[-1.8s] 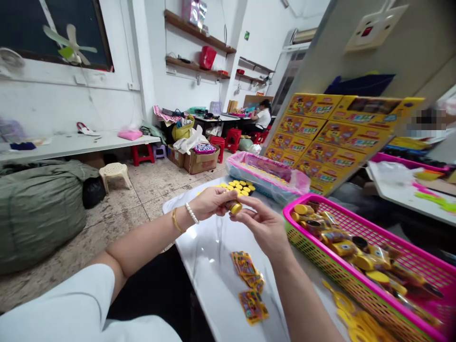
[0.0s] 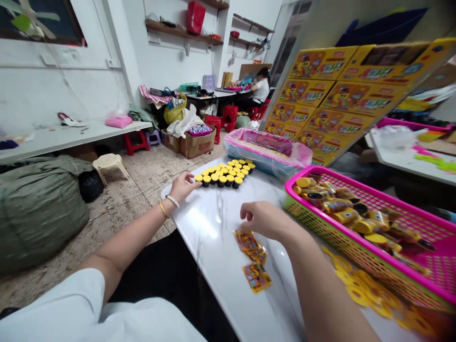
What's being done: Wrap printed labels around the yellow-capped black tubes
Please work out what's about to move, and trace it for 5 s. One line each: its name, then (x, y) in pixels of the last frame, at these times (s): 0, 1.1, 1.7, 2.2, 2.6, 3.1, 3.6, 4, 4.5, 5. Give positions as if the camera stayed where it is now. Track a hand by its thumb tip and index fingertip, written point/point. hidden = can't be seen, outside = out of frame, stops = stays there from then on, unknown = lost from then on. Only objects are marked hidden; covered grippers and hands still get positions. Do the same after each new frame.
yellow-capped black tube: (198, 180) (213, 201) (211, 204) (211, 204) (211, 204) (211, 204) (223, 199) (224, 190) (224, 195) (222, 192)
yellow printed label sleeve: hidden (235, 215) (231, 206) (226, 189) (217, 194) (213, 194) (209, 197) (211, 193) (212, 195) (212, 191)
left hand: (202, 183)/(194, 178) (213, 209)/(210, 196) (230, 207)/(225, 205) (215, 186)/(211, 192) (211, 189)/(212, 196) (217, 197)/(212, 196) (206, 196)/(206, 196) (206, 192)/(208, 191) (208, 191)/(207, 191) (206, 188)/(204, 190)
right hand: (244, 222)/(244, 217) (238, 212)/(235, 213) (234, 205)/(229, 177) (224, 187)/(230, 205) (220, 191)/(219, 204) (216, 196)/(218, 208) (222, 201)/(224, 198) (225, 190)/(228, 189) (220, 198)/(230, 195) (218, 198)/(226, 190)

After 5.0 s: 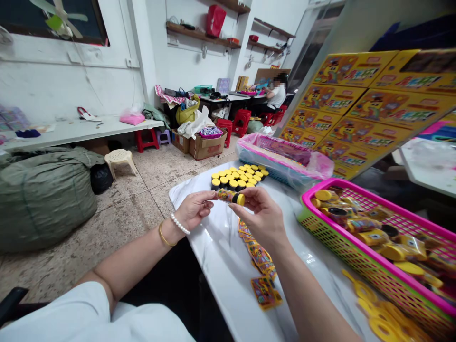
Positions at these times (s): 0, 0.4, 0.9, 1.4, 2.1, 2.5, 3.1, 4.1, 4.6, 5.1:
yellow-capped black tube: (235, 198) (227, 201) (236, 197) (244, 198) (238, 203) (360, 183) hidden hidden hidden hidden
yellow printed label sleeve: (224, 196) (221, 200) (233, 195) (242, 198) (236, 200) hidden hidden hidden hidden hidden
left hand: (217, 192)/(216, 194) (228, 200)/(226, 198) (236, 190)/(233, 199) (249, 187)/(241, 200) (245, 183)/(239, 201) (223, 187)/(218, 193) (239, 210)/(230, 211) (239, 211)/(234, 213) (235, 201)/(230, 208) (226, 195)/(225, 210)
right hand: (231, 204)/(239, 197) (228, 206)/(231, 198) (236, 203)/(239, 197) (244, 200)/(244, 199) (235, 204)/(237, 200) (280, 208)/(277, 199) (245, 225)/(245, 220) (237, 214)/(238, 216) (240, 203)/(242, 212) (248, 195)/(248, 211)

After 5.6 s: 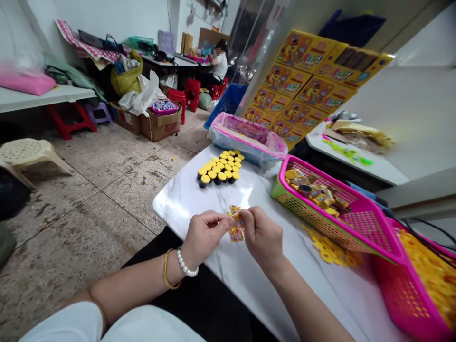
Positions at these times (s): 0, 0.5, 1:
yellow printed label sleeve: (237, 218) (186, 210) (184, 201)
left hand: (237, 218)/(234, 224) (187, 206)/(188, 210) (181, 200)/(182, 200)
right hand: (244, 212)/(242, 221) (200, 191)/(205, 199) (207, 185)/(212, 183)

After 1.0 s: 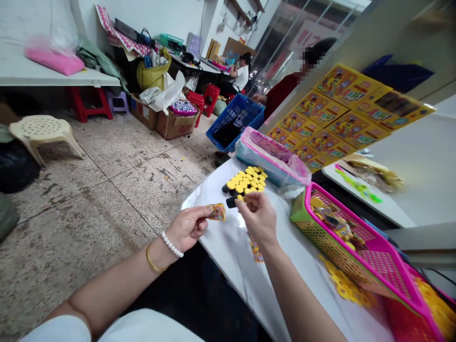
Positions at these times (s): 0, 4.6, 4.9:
yellow-capped black tube: (234, 201) (279, 223) (283, 226)
yellow printed label sleeve: (217, 212) (274, 221) (281, 222)
left hand: (214, 210)/(215, 211) (289, 218)/(283, 230) (291, 215)/(277, 226)
right hand: (237, 198)/(242, 197) (290, 225)/(281, 215) (288, 229)/(286, 224)

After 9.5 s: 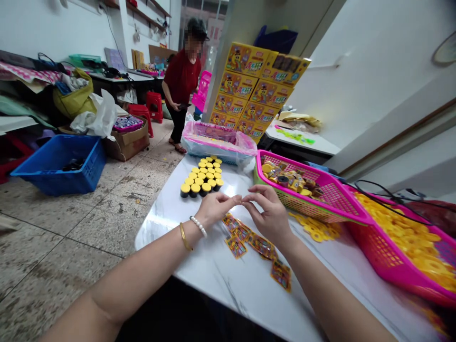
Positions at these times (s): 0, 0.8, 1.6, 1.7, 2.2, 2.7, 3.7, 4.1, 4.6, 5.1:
yellow-capped black tube: hidden hidden (224, 191) (224, 189) (254, 188) (248, 194) (248, 202) (244, 202) (242, 205) (239, 203)
yellow printed label sleeve: (241, 200) (244, 202) (239, 202) (234, 197) (228, 194) (232, 195) (235, 200) (235, 200) (236, 203) (232, 199)
left hand: (242, 196)/(232, 207) (240, 197)/(241, 209) (239, 202)/(239, 205) (235, 200)/(234, 203) (231, 193)/(231, 195) (231, 193)/(233, 193) (234, 196)/(235, 197) (247, 200)/(239, 201) (246, 204)/(241, 203) (247, 204)/(236, 208)
right hand: (244, 200)/(242, 203) (251, 194)/(244, 210) (220, 185)/(224, 184) (222, 186)/(226, 185) (258, 188)/(251, 186) (250, 193)/(248, 190) (244, 203)/(247, 199) (244, 207)/(246, 196) (243, 210)/(246, 202) (240, 210)/(243, 206)

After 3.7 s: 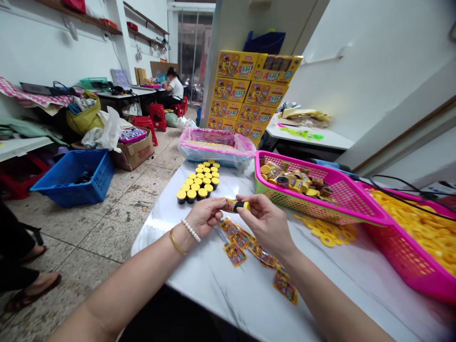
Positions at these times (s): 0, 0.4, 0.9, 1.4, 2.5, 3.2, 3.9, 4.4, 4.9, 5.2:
yellow-capped black tube: (241, 206) (236, 207) (235, 210) (233, 208) (233, 217) (241, 215) (229, 207) (233, 213) (232, 211) (237, 210)
yellow printed label sleeve: (229, 205) (228, 204) (229, 208) (225, 204) (229, 215) (239, 215) (224, 205) (228, 209) (227, 208) (233, 209)
left hand: (228, 201)/(229, 202) (238, 205)/(232, 206) (239, 209)/(235, 207) (238, 208)/(230, 213) (238, 212)/(232, 214) (240, 212)/(227, 216) (240, 213)/(234, 204) (237, 212)/(231, 210) (242, 214)/(234, 210) (237, 206)/(225, 204)
right hand: (237, 208)/(241, 203) (237, 212)/(238, 200) (236, 215)/(239, 207) (233, 215)/(237, 211) (233, 213)/(237, 211) (206, 203)/(206, 192) unknown

